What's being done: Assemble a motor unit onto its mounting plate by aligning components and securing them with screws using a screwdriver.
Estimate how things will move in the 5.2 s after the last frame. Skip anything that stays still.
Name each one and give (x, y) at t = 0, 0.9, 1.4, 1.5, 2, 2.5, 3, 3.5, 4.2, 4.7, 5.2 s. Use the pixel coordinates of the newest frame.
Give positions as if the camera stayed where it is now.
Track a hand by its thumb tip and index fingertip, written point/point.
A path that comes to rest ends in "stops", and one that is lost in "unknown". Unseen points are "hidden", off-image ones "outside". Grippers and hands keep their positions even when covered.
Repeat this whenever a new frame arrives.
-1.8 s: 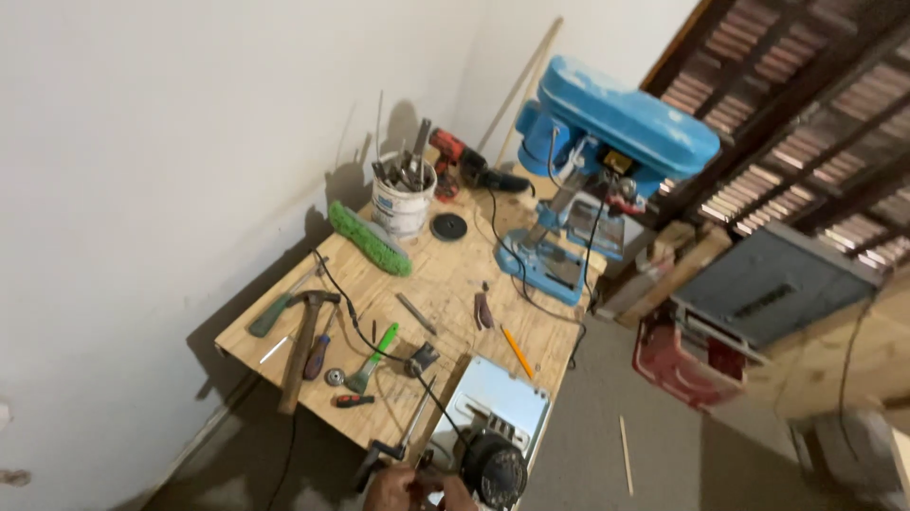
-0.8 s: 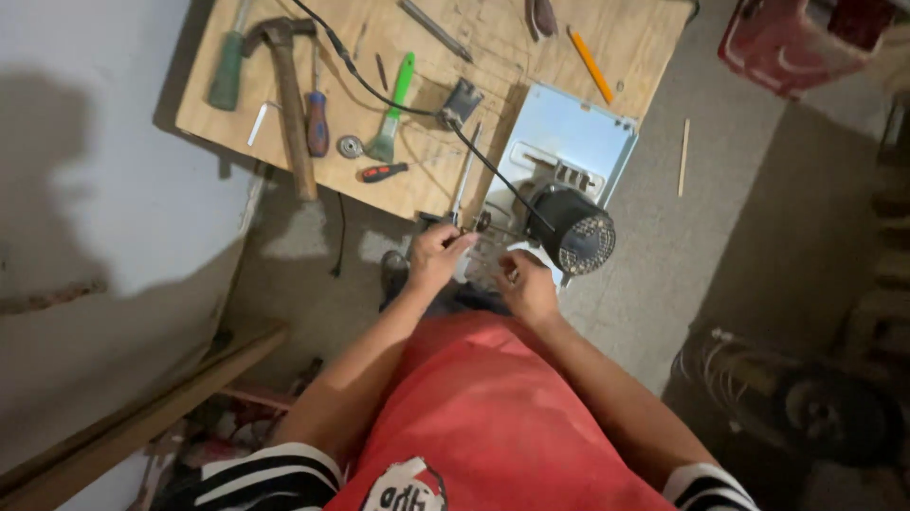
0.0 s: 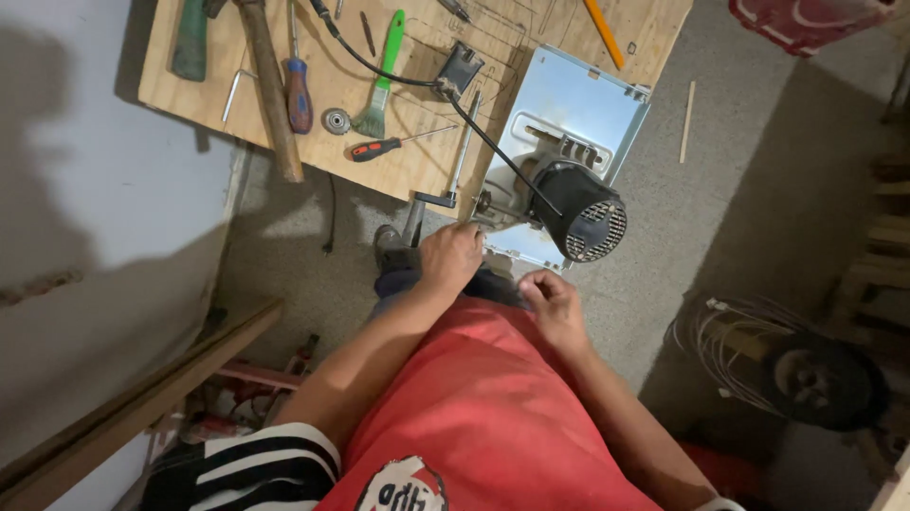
small black hex key: hidden hidden hidden hidden (474, 241) (489, 230) stops
left hand: (481, 236)/(473, 241) (439, 179)/(436, 177) (420, 230)/(430, 216) (433, 232)/(442, 223) (470, 243)/(471, 230) (487, 229)/(481, 236) (483, 221)/(487, 223) (484, 219)/(486, 228) (492, 222)/(484, 226) (497, 223)/(487, 226) (488, 216)/(489, 223)
right hand: (518, 286)/(518, 288) (523, 309)/(517, 310) (460, 286)/(464, 284) (461, 275)/(467, 272) (473, 257)/(483, 243) (484, 237)/(486, 233) (498, 235)/(493, 230) (500, 233)/(498, 230) (498, 237)/(501, 227) (499, 232)/(493, 235) (498, 231)/(503, 243)

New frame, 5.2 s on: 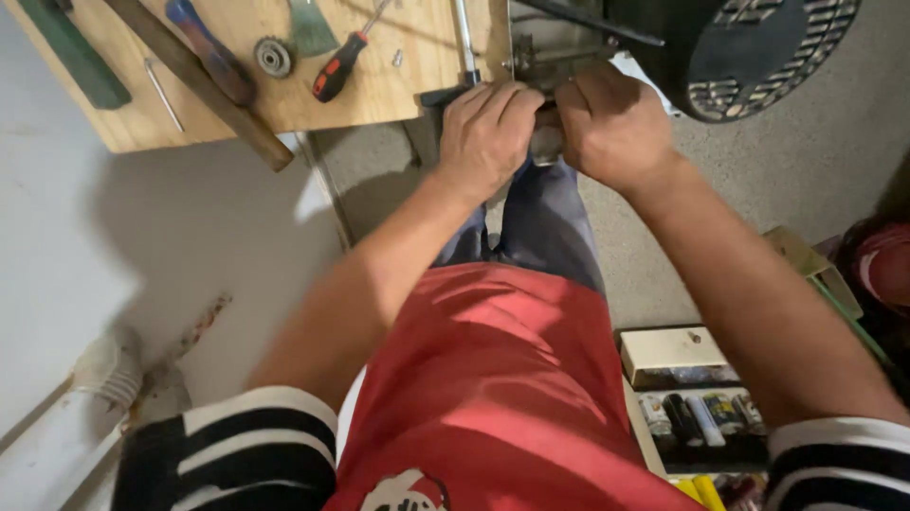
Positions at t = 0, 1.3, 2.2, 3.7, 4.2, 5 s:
left hand: (529, 96)/(539, 102) (526, 91)/(533, 90) (517, 55)/(517, 95) (535, 71)/(530, 93) (529, 77)/(531, 91) (521, 87)/(526, 89)
right hand: (563, 99)/(578, 115) (545, 101)/(547, 78) (545, 109)/(532, 90) (546, 97)/(539, 86) (548, 102)/(550, 105) (586, 131)/(556, 109)

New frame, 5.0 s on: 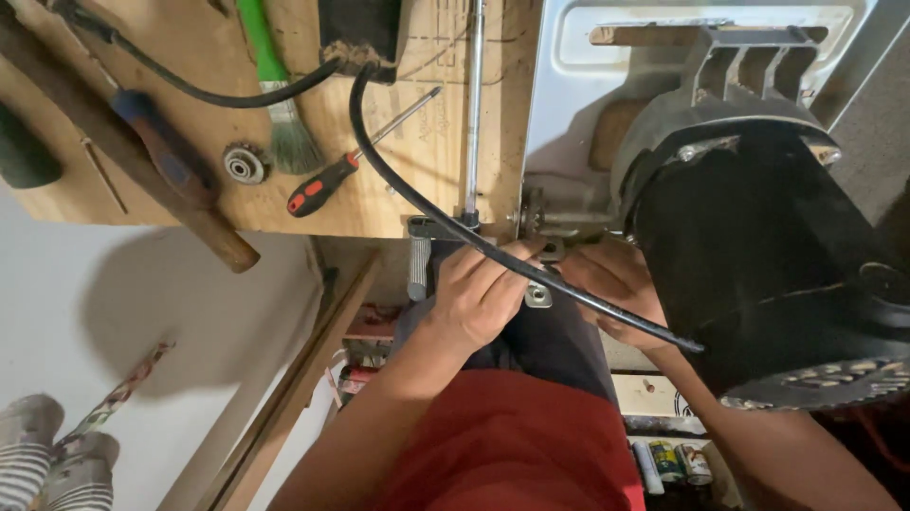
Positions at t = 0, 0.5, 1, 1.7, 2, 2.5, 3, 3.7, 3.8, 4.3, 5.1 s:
metal shaft with black crank handle: (471, 159) (471, 159) (471, 159) (471, 159) (471, 159) (471, 159) (471, 159) (471, 159) (473, 150) (388, 296) (431, 312)
small black hex key: (549, 258) (552, 256) (555, 253) (554, 257) (553, 259) (558, 268) (557, 282) (512, 307) (509, 310) (467, 226) (442, 160)
left hand: (535, 261)/(538, 261) (541, 258)/(544, 262) (540, 253)/(530, 275) (537, 265)/(544, 267) (534, 271)/(547, 268) (536, 282)/(549, 277) (528, 302)/(539, 288) (451, 305)/(431, 267) (463, 288)/(449, 243) (319, 415)/(319, 402) (353, 473)/(358, 456)
right hand: (595, 315)/(564, 267) (565, 293)/(566, 244) (576, 255)/(568, 246) (566, 242)/(575, 242) (571, 256)/(560, 245) (544, 262)/(550, 238) (545, 275)/(547, 252) (531, 335)/(509, 325) (529, 319)/(502, 326) (458, 219)/(475, 217) (425, 403)/(412, 366)

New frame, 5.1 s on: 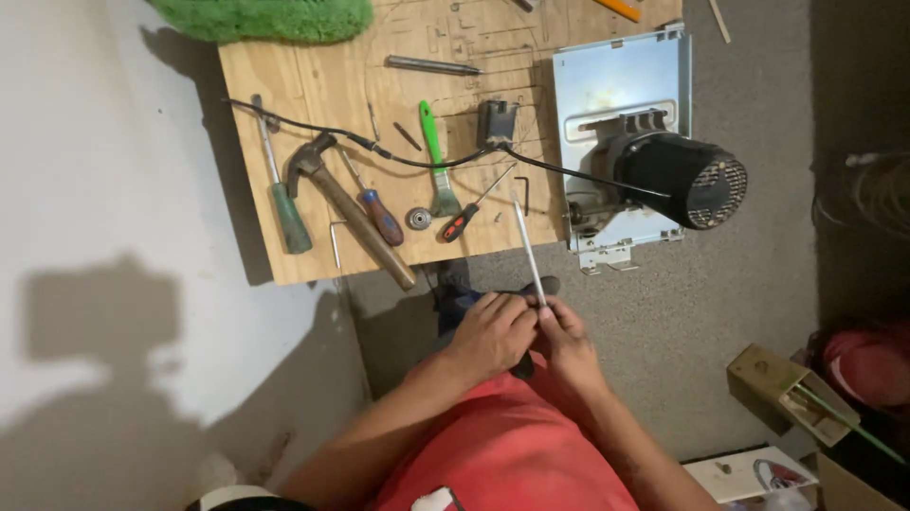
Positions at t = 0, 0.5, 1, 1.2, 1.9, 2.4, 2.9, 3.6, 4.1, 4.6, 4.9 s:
metal shaft with black crank handle: (536, 281) (608, 325) (615, 334) (607, 326) (606, 324) (586, 315) (589, 333) (579, 320) (578, 297) (576, 299) (564, 298)
small round metal gear: (418, 219) (419, 220) (424, 216) (423, 221) (425, 226) (448, 228) (437, 234) (425, 232) stops
claw hammer with wooden handle: (348, 207) (348, 207) (348, 207) (348, 207) (348, 207) (348, 207) (348, 207) (348, 213) (348, 207) (332, 163) (333, 169)
left hand: (539, 321)/(536, 318) (421, 235)/(421, 213) (426, 230)/(426, 217) (419, 238)/(423, 221) (432, 238)/(429, 215) (459, 242)/(443, 216) (434, 238)/(435, 226) (392, 253)/(362, 245) (396, 241)/(386, 250) (362, 216)/(333, 213) (371, 213)/(345, 211)
right hand: (556, 312)/(539, 300) (617, 353)/(604, 342) (614, 359)/(608, 352) (615, 349)/(603, 344) (609, 353)/(600, 353) (599, 340)/(585, 335) (593, 352)/(587, 363) (582, 343)/(581, 349) (557, 344)/(568, 348) (580, 321)/(575, 334) (573, 316)/(567, 328)

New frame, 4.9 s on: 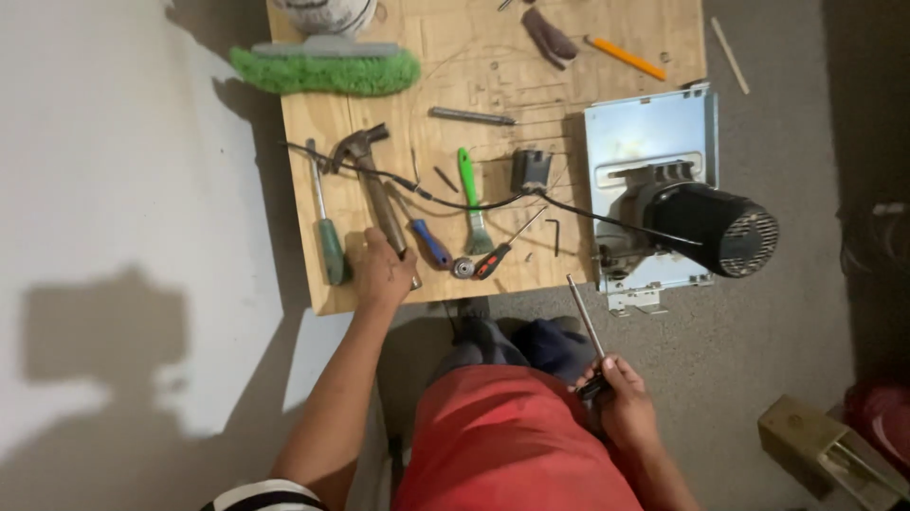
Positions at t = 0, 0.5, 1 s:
metal shaft with black crank handle: (593, 341) (686, 394) (679, 394)
left hand: (412, 247)/(388, 243) (505, 273)/(500, 236) (475, 279)/(491, 239)
right hand: (604, 358)/(598, 371) (686, 414)/(672, 429) (689, 414)/(681, 437)

